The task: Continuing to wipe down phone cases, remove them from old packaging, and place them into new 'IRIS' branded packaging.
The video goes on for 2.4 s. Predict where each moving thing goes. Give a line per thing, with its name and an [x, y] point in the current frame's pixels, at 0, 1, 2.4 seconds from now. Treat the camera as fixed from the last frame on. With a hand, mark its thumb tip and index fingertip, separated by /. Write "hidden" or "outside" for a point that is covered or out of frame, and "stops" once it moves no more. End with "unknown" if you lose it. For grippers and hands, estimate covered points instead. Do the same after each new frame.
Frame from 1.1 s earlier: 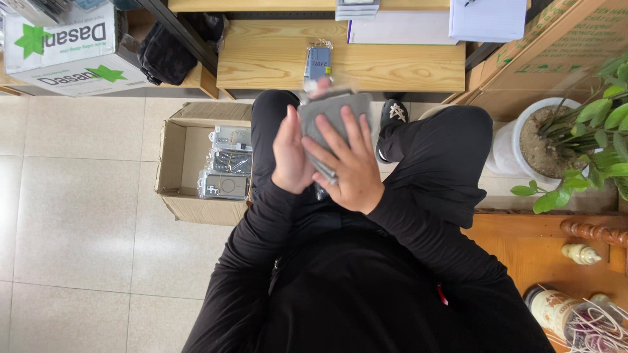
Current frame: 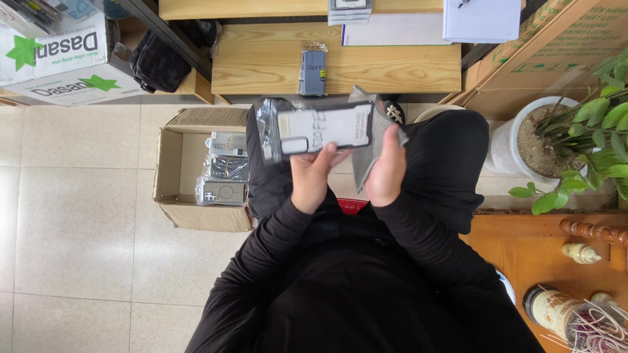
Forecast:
gray cleaning cloth: [374, 140] [336, 150] [410, 107]
black-edged phone case in clear plastic bag: [319, 127] [283, 80] [351, 7]
left hand: [335, 147]/[331, 133] [303, 88]/[298, 81] [293, 15]/[294, 20]
right hand: [390, 119]/[372, 115] [358, 144]/[347, 147] [450, 98]/[423, 91]

